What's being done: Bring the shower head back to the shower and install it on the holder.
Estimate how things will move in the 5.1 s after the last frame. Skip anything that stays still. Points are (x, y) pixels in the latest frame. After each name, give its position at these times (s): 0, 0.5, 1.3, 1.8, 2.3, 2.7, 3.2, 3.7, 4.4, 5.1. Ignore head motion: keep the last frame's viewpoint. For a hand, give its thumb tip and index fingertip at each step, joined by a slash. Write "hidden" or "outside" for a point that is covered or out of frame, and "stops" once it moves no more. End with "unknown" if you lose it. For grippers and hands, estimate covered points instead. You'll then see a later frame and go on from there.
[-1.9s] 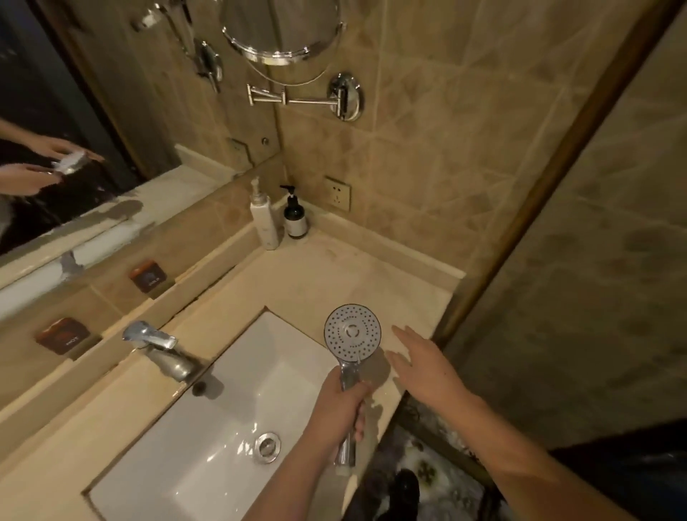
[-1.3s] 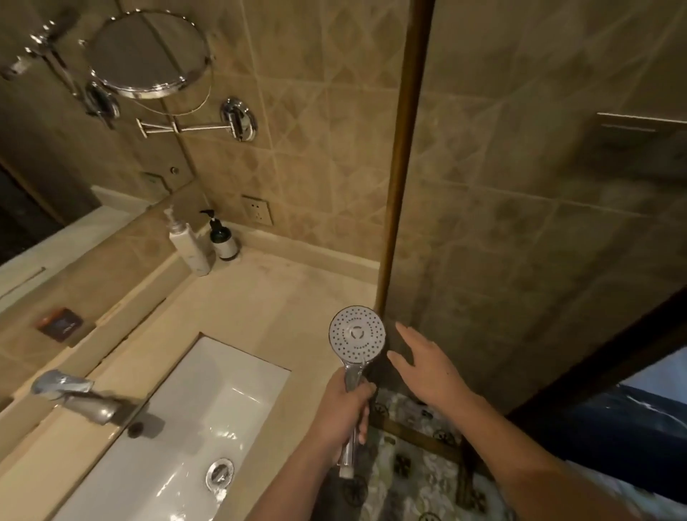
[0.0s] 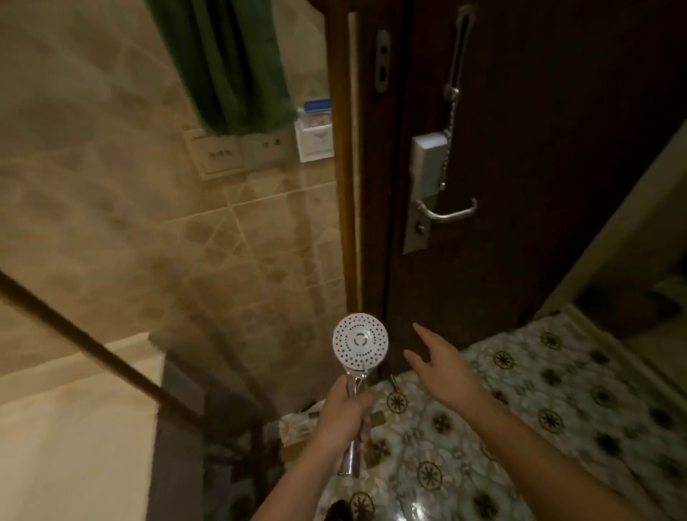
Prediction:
chrome handheld shower head: (357, 372) (486, 347) outside outside outside outside outside outside outside outside
left hand: (372, 394)/(369, 393) (494, 375)/(488, 371) outside outside outside outside outside outside outside outside
right hand: (406, 350)/(416, 323) (560, 365)/(583, 348) outside outside outside outside outside outside outside outside

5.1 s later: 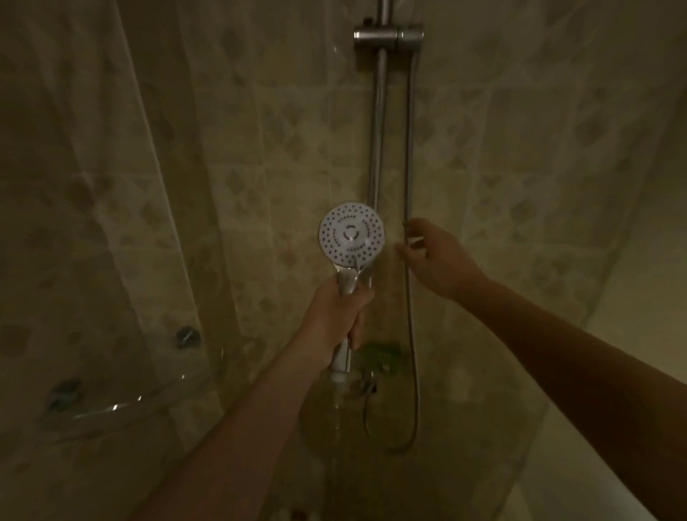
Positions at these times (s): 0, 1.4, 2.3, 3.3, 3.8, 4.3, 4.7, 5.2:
chrome handheld shower head: (348, 270) (361, 107) (356, 108) (337, 236) (273, 340) (194, 408) (160, 411) (168, 413)
flexible metal shower hose: (411, 312) (406, 224) (398, 212) (413, 389) outside outside outside outside
left hand: (369, 292)/(362, 303) (374, 121)/(370, 129) (368, 126)/(360, 131) (356, 248)/(354, 260) (294, 337)/(301, 342) (231, 394)/(231, 406) (209, 406)/(204, 413) (201, 388)/(201, 414)
right hand: (396, 245)/(402, 225) (415, 52)/(414, 39) outside (383, 247)/(385, 258) (334, 399)/(341, 403) (278, 459)/(291, 464) (238, 467)/(243, 482) (227, 478)/(241, 494)

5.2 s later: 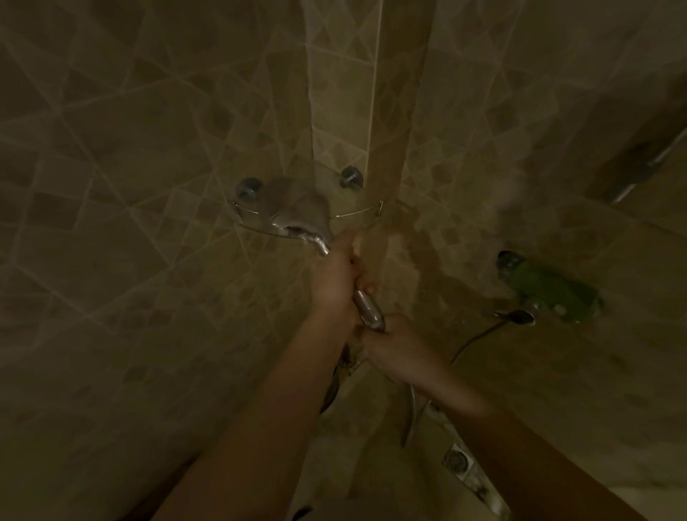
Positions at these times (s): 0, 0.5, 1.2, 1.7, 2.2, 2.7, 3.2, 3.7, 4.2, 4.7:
chrome handheld shower head: (322, 245) (338, 251) (369, 229) (385, 228) (391, 209) (374, 216) (379, 220) (366, 221) (389, 217) (387, 217)
flexible metal shower hose: (407, 438) (435, 476) (429, 475) (455, 472) (429, 457) (436, 450) (433, 486) (444, 429) (432, 482) (439, 456)
left hand: (356, 235)/(351, 261) (374, 248)/(364, 268) (412, 246)/(415, 253) (422, 236)/(400, 262) (426, 222)/(410, 247) (428, 227)/(437, 238) (411, 202)/(430, 226) (406, 210)/(400, 239) (432, 211)/(424, 227) (429, 211)/(433, 236)
right hand: (355, 326)/(363, 346) (363, 360)/(396, 361) (374, 351)/(405, 362) (384, 344)/(417, 355) (387, 341)/(412, 342) (413, 306)/(417, 317) (388, 333)/(415, 348) (390, 341)/(430, 347) (387, 331)/(417, 349) (394, 333)/(411, 349)

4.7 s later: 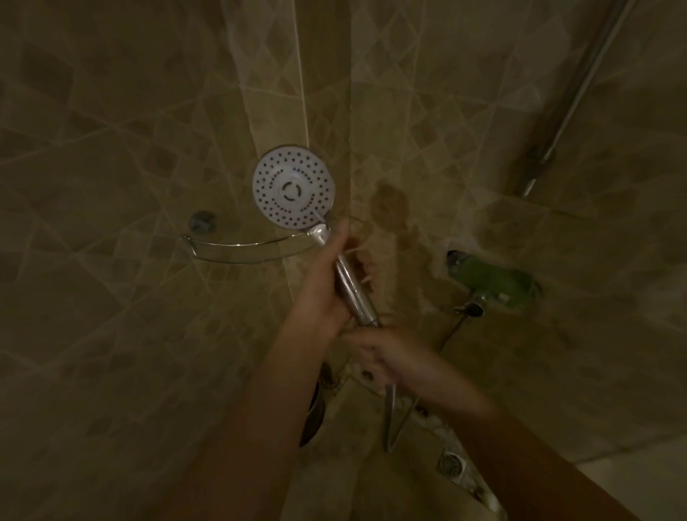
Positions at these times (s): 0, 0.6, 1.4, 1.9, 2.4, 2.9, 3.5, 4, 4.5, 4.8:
chrome handheld shower head: (320, 232) (339, 245) (351, 266) (367, 263) (419, 260) (418, 253) (382, 263) (367, 264) (360, 269) (359, 266)
flexible metal shower hose: (391, 446) (395, 474) (384, 469) (407, 408) (449, 396) (467, 390) (429, 365) (414, 396) (417, 381) (408, 377)
left hand: (354, 222)/(365, 244) (374, 247)/(371, 259) (391, 273)/(372, 299) (401, 275)/(386, 297) (450, 275)/(437, 300) (441, 267)/(439, 286) (410, 269)/(400, 284) (386, 279)/(382, 285) (381, 282)/(377, 288) (378, 279)/(378, 287)
right hand: (341, 338)/(358, 350) (342, 334)/(351, 347) (357, 371)/(382, 380) (452, 312)/(448, 315) (469, 298)/(475, 312) (458, 307)/(456, 309) (456, 302)/(464, 308) (458, 303)/(461, 311) (461, 302)/(461, 307) (462, 299)/(464, 303)

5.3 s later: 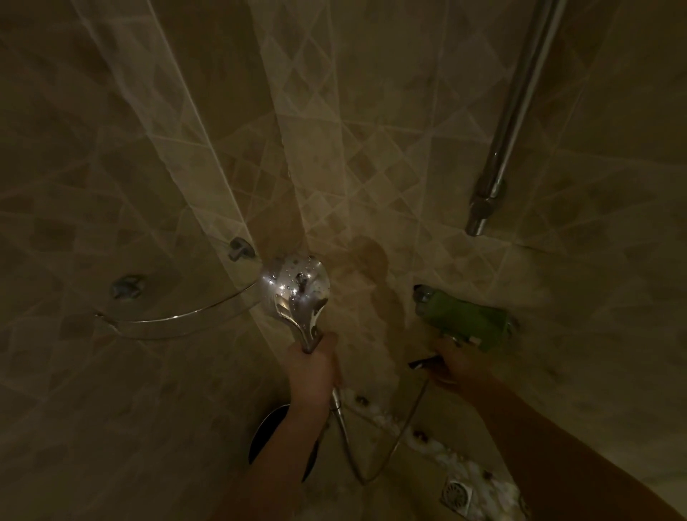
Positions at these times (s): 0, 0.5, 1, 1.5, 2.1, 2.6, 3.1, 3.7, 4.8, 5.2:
chrome handheld shower head: (306, 328) (321, 324) (323, 331) (337, 359) (319, 387) (516, 273) outside hidden hidden hidden
flexible metal shower hose: (365, 480) (375, 480) (363, 496) (382, 490) outside (365, 507) (669, 433) outside outside outside
left hand: (331, 338)/(328, 357) (346, 338)/(342, 357) (348, 343)/(344, 365) (363, 376)/(354, 393) (349, 407)/(327, 442) (473, 273)/(487, 302) (612, 182)/(599, 216) outside outside outside
right hand: (431, 346)/(434, 358) (429, 341)/(421, 361) (430, 336)/(432, 355) (429, 360)/(421, 381) (378, 428)/(379, 434) (481, 288)/(454, 306) outside unknown

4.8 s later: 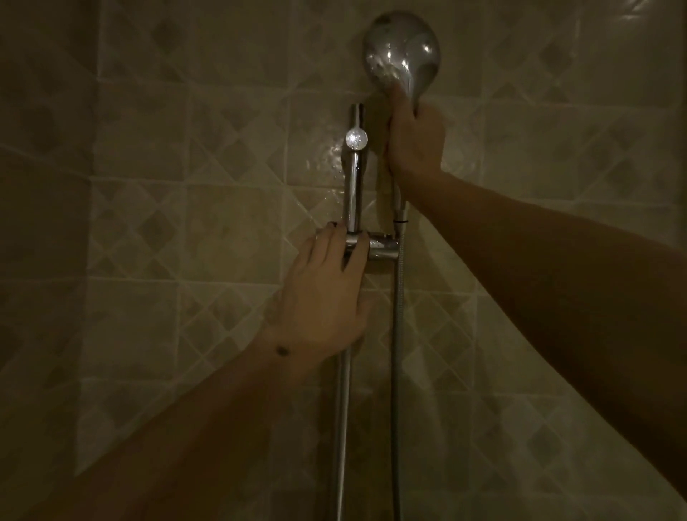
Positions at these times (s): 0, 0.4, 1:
chrome handheld shower head: (403, 105) (415, 107) (406, 133)
flexible metal shower hose: (396, 387) (402, 391) (380, 403)
right hand: (397, 80)/(386, 123) (410, 77)/(399, 119) (401, 119)/(390, 137)

